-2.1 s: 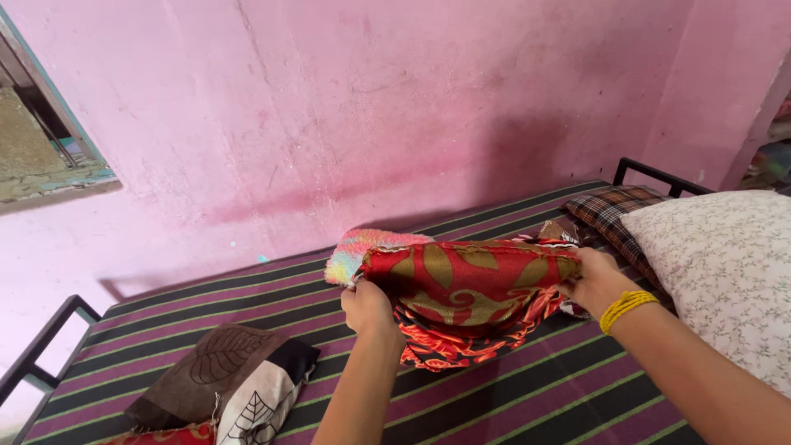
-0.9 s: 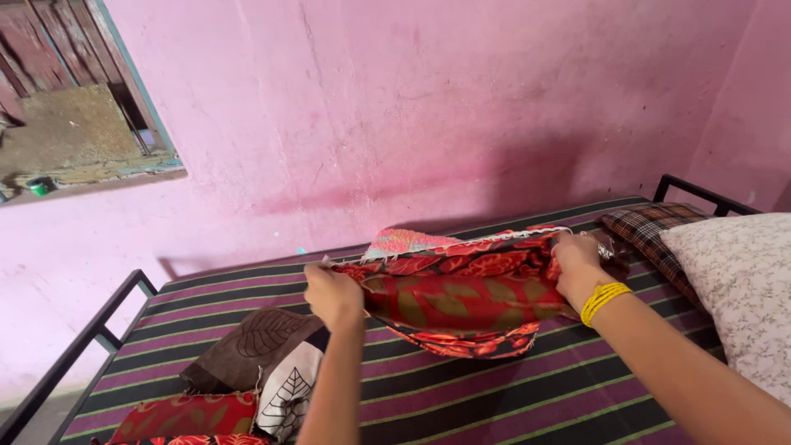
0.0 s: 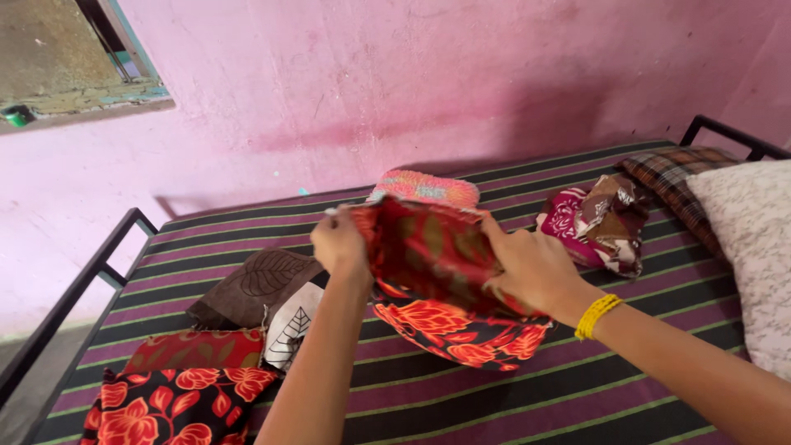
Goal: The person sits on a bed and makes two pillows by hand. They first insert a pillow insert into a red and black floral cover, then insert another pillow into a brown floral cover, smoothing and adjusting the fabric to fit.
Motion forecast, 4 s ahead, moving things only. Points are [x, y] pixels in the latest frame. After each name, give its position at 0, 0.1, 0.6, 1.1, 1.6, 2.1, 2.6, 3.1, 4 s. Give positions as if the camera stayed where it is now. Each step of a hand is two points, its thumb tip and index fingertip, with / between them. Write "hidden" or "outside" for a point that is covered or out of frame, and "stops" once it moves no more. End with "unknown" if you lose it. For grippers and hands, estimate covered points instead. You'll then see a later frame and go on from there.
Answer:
pillow in red and black floral cover: [451, 289] [467, 287] [468, 201] [449, 232] [461, 292] [464, 296] [359, 286] [150, 340] hidden
left hand: [348, 205]/[350, 220] [401, 216]/[386, 228] [434, 151]/[393, 130] [394, 259]/[378, 230] [423, 341]/[414, 349] [441, 301]/[387, 303] [326, 246]/[292, 221] [80, 345]/[52, 311] [578, 274]/[589, 255]
right hand: [492, 283]/[492, 217] [512, 268]/[510, 227] [493, 136]/[485, 109] [508, 252]/[486, 227] [522, 342]/[523, 340] [492, 293]/[517, 283] [395, 237]/[409, 216] [245, 350]/[232, 308] [639, 302]/[632, 266]

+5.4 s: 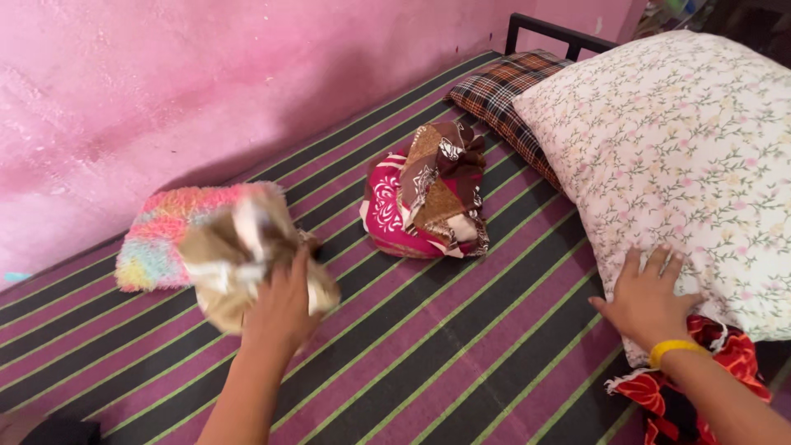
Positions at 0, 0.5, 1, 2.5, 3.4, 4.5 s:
white floral pillow: [674, 179] [668, 197] [668, 187] [413, 358] outside outside
brown floral pillow cover: [253, 262] [242, 306] stops
left hand: [320, 315]/[305, 242] [403, 351]/[377, 282] [421, 346]/[394, 279] [356, 342]/[318, 337] outside outside/[252, 432]
right hand: [595, 296]/[639, 246] [612, 295]/[622, 272] [618, 310]/[599, 294] [450, 310]/[465, 264] [494, 301]/[484, 302] outside

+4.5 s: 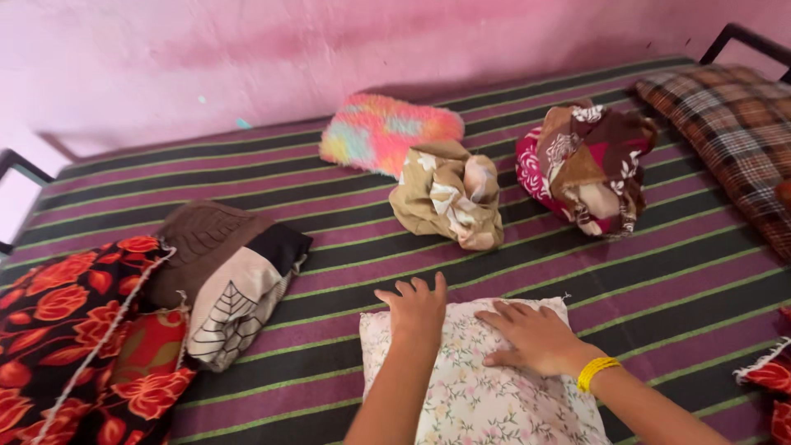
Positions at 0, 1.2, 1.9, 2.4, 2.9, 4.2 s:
brown floral pillow cover: [449, 194] [451, 224] [455, 218] [475, 280] [480, 230] [471, 310]
left hand: [431, 326]/[436, 273] [440, 342]/[434, 308] [439, 274]/[405, 258] [461, 273]/[482, 255] [313, 191]/[243, 180] [419, 239]/[397, 227]
right hand: [488, 366]/[482, 315] [479, 322]/[476, 314] [485, 315]/[489, 298] [498, 303]/[517, 269] [527, 205]/[538, 171] [561, 236]/[564, 224]

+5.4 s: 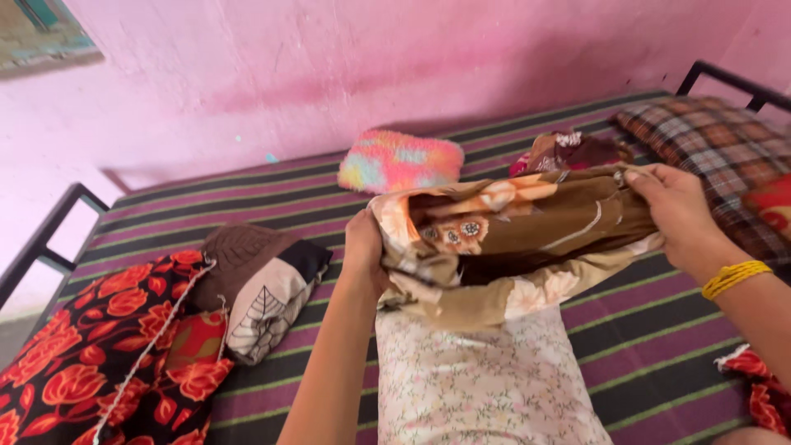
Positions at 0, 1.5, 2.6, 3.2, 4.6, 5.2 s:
brown floral pillow cover: [507, 245] [483, 241] [487, 285] [490, 294] [493, 305] [506, 293]
left hand: [376, 207]/[399, 198] [390, 209]/[397, 210] [455, 265]/[461, 255] [381, 244]/[370, 245] [419, 289]/[413, 278] [427, 260]/[425, 254]
right hand: [632, 175]/[623, 180] [609, 267]/[586, 242] [512, 333]/[515, 324] [605, 300]/[596, 280] [506, 319]/[501, 312] [528, 371]/[525, 371]

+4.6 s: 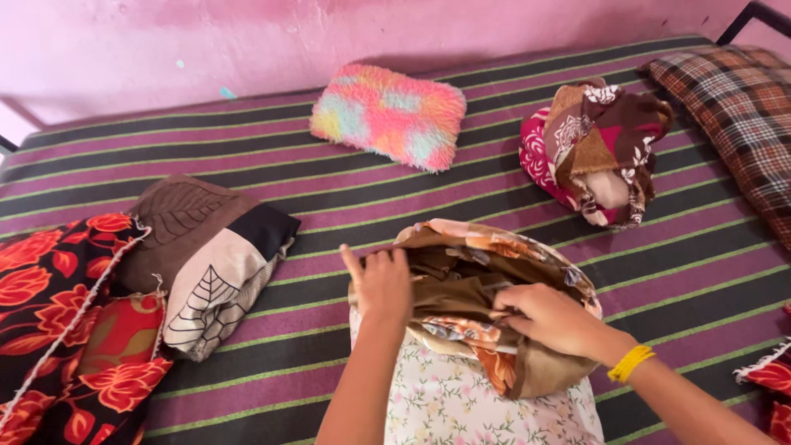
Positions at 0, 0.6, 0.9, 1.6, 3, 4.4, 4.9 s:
brown floral pillow cover: [488, 303] [509, 297] [526, 311] [505, 280] [450, 265] [467, 241] [497, 317]
left hand: [402, 277]/[395, 262] [414, 250]/[412, 241] [497, 264]/[502, 236] [383, 188]/[379, 184] [372, 205]/[368, 187] [348, 199]/[345, 200] [458, 279]/[437, 247]
right hand: [504, 322]/[498, 314] [530, 395]/[525, 393] [552, 290]/[543, 283] [606, 234]/[604, 224] [504, 334]/[503, 324] [596, 231]/[612, 228] [525, 329]/[522, 290]

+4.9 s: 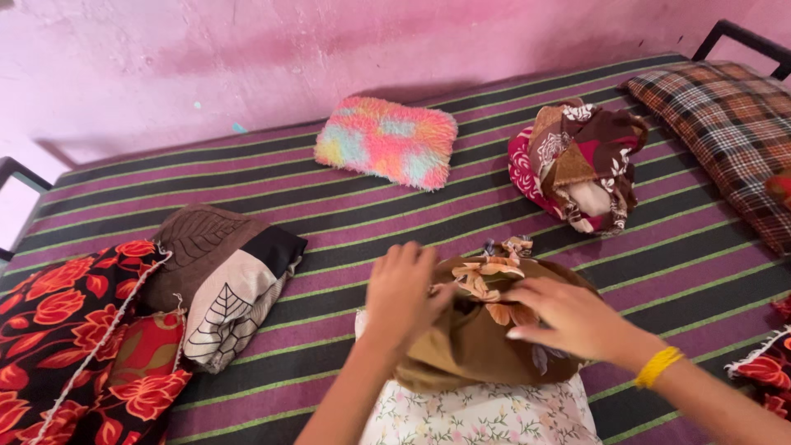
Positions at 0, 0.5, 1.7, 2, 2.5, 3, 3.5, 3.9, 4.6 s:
brown floral pillow cover: [488, 321] [468, 317] [439, 283] [434, 266] [421, 294] [429, 303] [429, 304] [425, 313] [424, 305]
left hand: [450, 287]/[429, 258] [382, 229]/[387, 245] [370, 241]/[355, 229] [310, 284]/[305, 276] [444, 307]/[443, 303] [418, 308]/[399, 291] [412, 259]/[401, 251] [403, 335]/[395, 311] [380, 247]/[379, 239]
right hand: [515, 332]/[511, 295] [514, 435]/[527, 427] [483, 237]/[478, 225] [584, 215]/[575, 204] [490, 276]/[481, 268] [476, 307]/[457, 272] [475, 311]/[464, 279] [501, 281]/[488, 238] [483, 294]/[480, 262]

